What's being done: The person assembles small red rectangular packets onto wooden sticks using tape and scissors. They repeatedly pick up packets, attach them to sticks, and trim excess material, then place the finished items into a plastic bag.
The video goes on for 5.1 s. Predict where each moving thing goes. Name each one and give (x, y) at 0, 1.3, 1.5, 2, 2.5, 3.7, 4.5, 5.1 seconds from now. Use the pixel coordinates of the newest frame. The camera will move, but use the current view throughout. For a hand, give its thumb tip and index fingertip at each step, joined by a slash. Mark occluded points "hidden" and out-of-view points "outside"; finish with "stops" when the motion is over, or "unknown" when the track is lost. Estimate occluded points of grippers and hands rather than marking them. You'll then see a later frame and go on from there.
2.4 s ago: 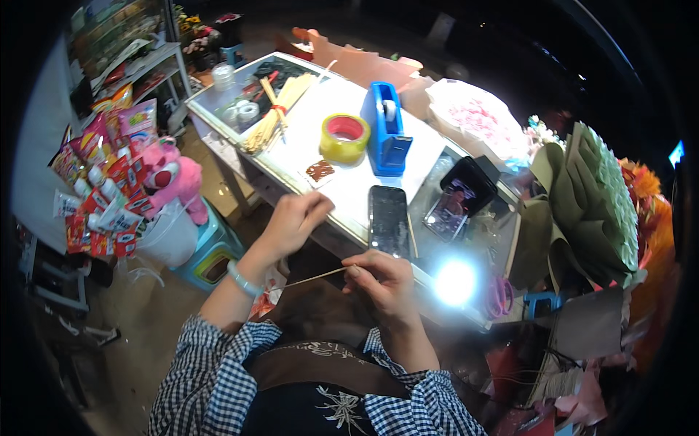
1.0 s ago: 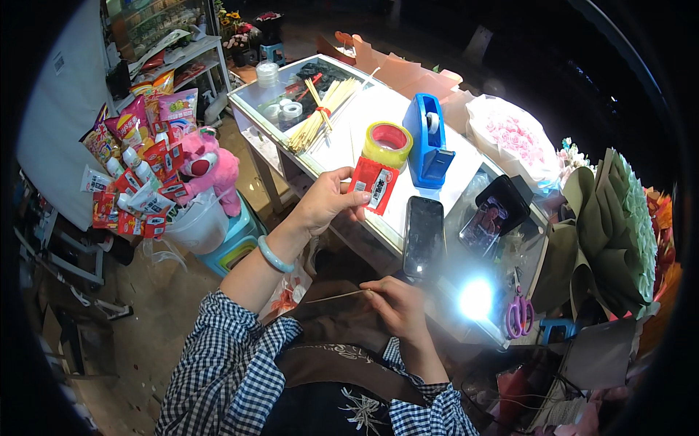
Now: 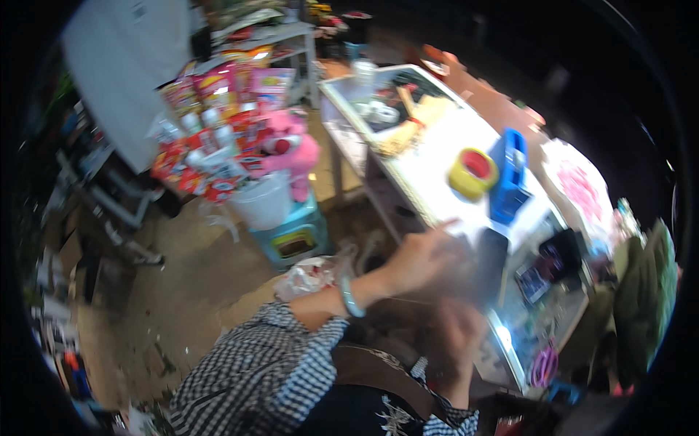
small red snack packet: (453, 242) (450, 275) (453, 279) (454, 281) (444, 279) (452, 281) (443, 283) (452, 283)
thin wooden stick: (410, 300) (396, 280) (399, 283) (404, 303) (406, 287) (396, 290) stops
left hand: (454, 258)/(458, 220) (452, 277)/(454, 263) (453, 283)/(455, 272) (449, 284)/(446, 273) (447, 281)/(443, 276) (440, 290)/(454, 278) (443, 294)/(449, 284) (440, 283)/(447, 278)
right hand: (442, 307)/(440, 300) (441, 301)/(439, 290) (443, 304)/(442, 294) (456, 295)/(450, 296) (446, 298)/(443, 290) (448, 293)/(447, 289) (445, 295)/(456, 293) (443, 298)/(450, 285)

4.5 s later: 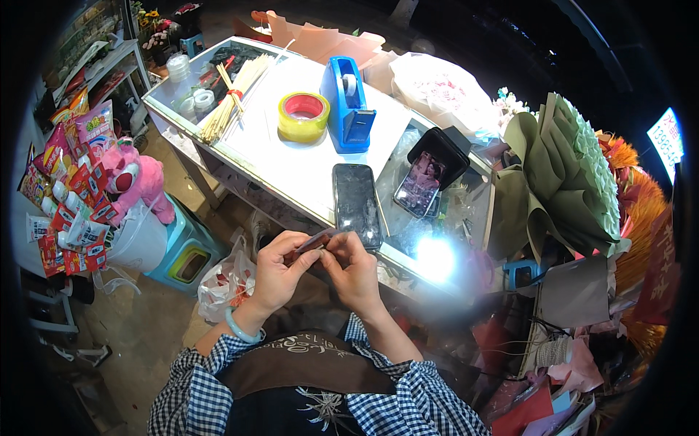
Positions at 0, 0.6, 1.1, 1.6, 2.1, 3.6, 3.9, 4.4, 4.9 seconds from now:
small red snack packet: (312, 242) (321, 239) (307, 240) (291, 236) (296, 239) (302, 225) (298, 223) (304, 235) (308, 234)
thin wooden stick: (277, 272) (269, 272) (259, 272) (245, 269) (250, 270) (262, 269) stops
left hand: (317, 254)/(318, 240) (304, 245)/(312, 236) (288, 246)/(300, 239) (272, 240)/(283, 235) (280, 242)/(290, 238) (294, 239)/(303, 230) (275, 229)/(290, 240) (279, 226)/(277, 214) (286, 236)/(287, 222)
right hand: (322, 253)/(333, 246) (319, 257)/(322, 241) (318, 267)/(312, 256) (361, 103)/(367, 107) (372, 107)/(370, 104) (301, 236)/(311, 233) (300, 237)/(325, 221) (303, 251)/(313, 246) (306, 250)/(317, 245)

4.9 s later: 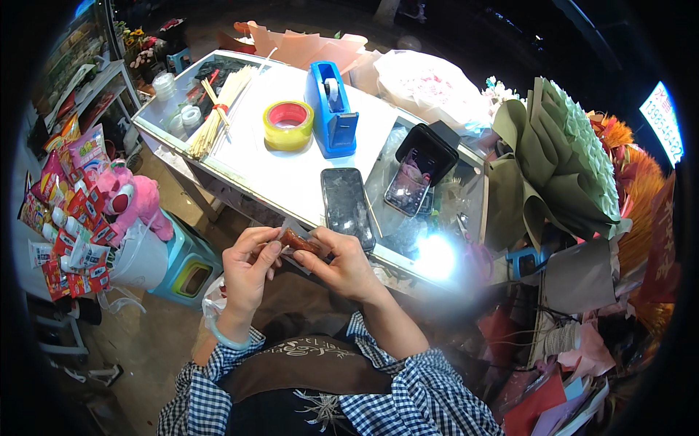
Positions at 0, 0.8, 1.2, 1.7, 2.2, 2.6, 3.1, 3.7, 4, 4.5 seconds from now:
small red snack packet: (299, 241) (282, 235) (251, 232) (266, 222) (270, 219) (291, 217) (283, 219) (274, 220) stops
thin wooden stick: (259, 276) (253, 278) (242, 281) (255, 278) (260, 280) (269, 282) (272, 291) (272, 283) stops
left hand: (277, 245)/(278, 231) (268, 249)/(277, 245) (240, 243)/(250, 226) (258, 235)/(265, 218) (260, 235)/(266, 215) (281, 234)/(288, 213) (285, 239)/(289, 217) (259, 224)/(276, 227) (252, 227)/(272, 223) (252, 228)/(268, 221)
right hand: (298, 257)/(309, 251) (289, 250)/(286, 228) (337, 112)/(346, 108) (355, 109)/(359, 101) (358, 134)/(358, 134) (339, 210)/(329, 207) (289, 224)/(294, 220) (275, 231)/(289, 227) (278, 235)/(288, 228) (281, 236)/(291, 226)

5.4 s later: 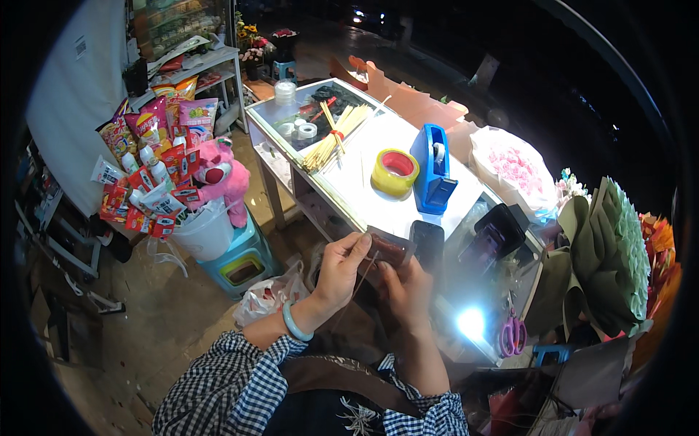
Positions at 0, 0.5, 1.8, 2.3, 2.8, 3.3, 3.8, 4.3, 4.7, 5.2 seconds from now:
small red snack packet: (388, 247) (379, 249) (380, 252) (388, 255) (390, 251) (375, 238) (324, 209) (309, 202) (298, 199) (301, 200)
thin wooden stick: (356, 289) (355, 291) (351, 291) (356, 287) (352, 291) (342, 274) (312, 261) (301, 269) stops
thin wooden stick: hidden hidden hidden hidden hidden hidden hidden hidden (361, 129) (345, 147)
left hand: (367, 238)/(381, 246) (358, 235)/(373, 241) (360, 238)/(374, 250) (370, 247)/(380, 253) (368, 243)/(368, 239) (356, 242)/(359, 238) (323, 217)/(331, 209) (304, 205)/(311, 201) (294, 205)/(297, 199) (301, 207)/(302, 200)
right hand: (382, 265)/(384, 257) (378, 271)/(384, 261) (380, 274)/(384, 262) (391, 266)/(396, 248) (393, 265)/(396, 253) (377, 248)/(380, 237) (350, 193)/(349, 190) (359, 170)/(359, 166) (340, 156)/(340, 156) (361, 170)/(364, 172)

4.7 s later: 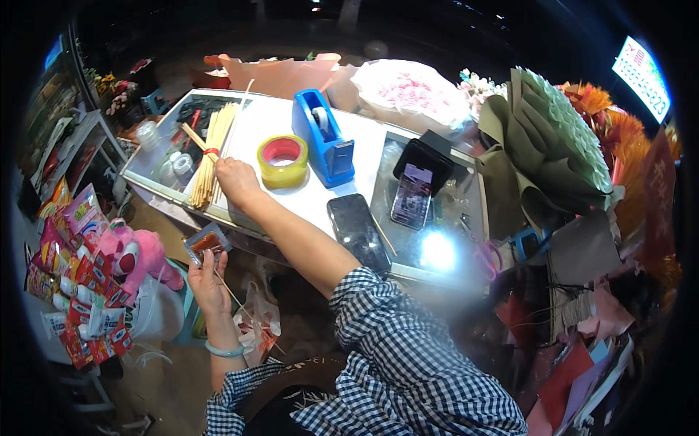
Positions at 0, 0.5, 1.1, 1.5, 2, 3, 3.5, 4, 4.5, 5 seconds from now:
small red snack packet: (206, 243) (209, 243) (223, 239) (238, 237) (249, 235) (291, 238) (296, 241) (299, 241) (301, 240) (277, 239)
thin wooden stick: (242, 308) (248, 307) (257, 305) (270, 298) (287, 300) (328, 305) (324, 303) (330, 307) (331, 301) (315, 305)
thin wooden stick: (232, 133) (223, 164) (423, 237) (466, 318) (492, 303) (335, 287) (331, 283) (328, 280) (332, 278) (395, 301)
left hand: (206, 252)/(206, 243) (213, 250)/(210, 241) (216, 246)/(220, 237) (231, 246)/(236, 237) (240, 245)/(247, 235) (271, 248)/(291, 232) (277, 255)/(299, 239) (281, 255)/(302, 242) (287, 259)/(307, 247) (261, 249)/(273, 238)
right hand: (224, 172)/(225, 172) (249, 178)/(253, 178) (526, 292)/(526, 268) (565, 260)/(557, 255) (535, 233)/(531, 214) (320, 273)/(320, 269) (317, 272)/(318, 271) (318, 270)/(317, 269) (319, 266)/(319, 265) (457, 252)/(442, 250)

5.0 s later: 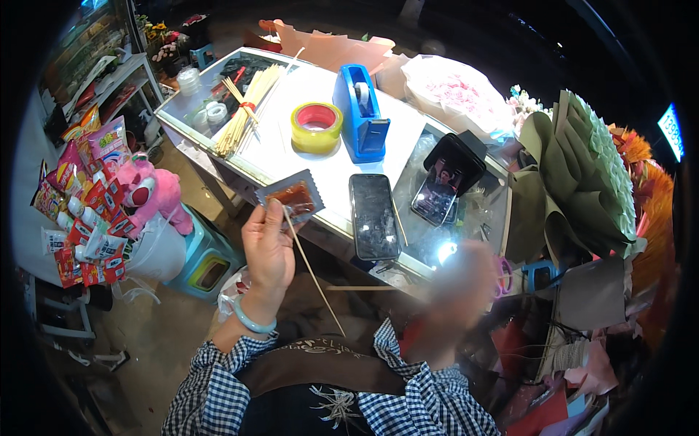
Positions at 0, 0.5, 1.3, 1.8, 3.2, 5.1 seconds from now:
small red snack packet: (291, 197) (268, 189) (339, 223) (342, 225) (342, 222) (340, 241)
thin wooden stick: (311, 272) (312, 272) (360, 288) (369, 299) (372, 308) (358, 307)
thin wooden stick: (393, 289) (368, 322) (423, 315) (414, 308) (384, 314) (370, 301)
left hand: (271, 203)/(287, 195) (254, 197)/(263, 189) (329, 230)/(337, 215) (331, 231)/(342, 219) (333, 233)/(344, 219) (339, 253)/(346, 236)
right hand: (469, 254)/(454, 248) (358, 302)/(333, 313) (377, 292)/(374, 282) (374, 281)/(370, 274) (355, 274)/(352, 260) (358, 285)/(348, 288)

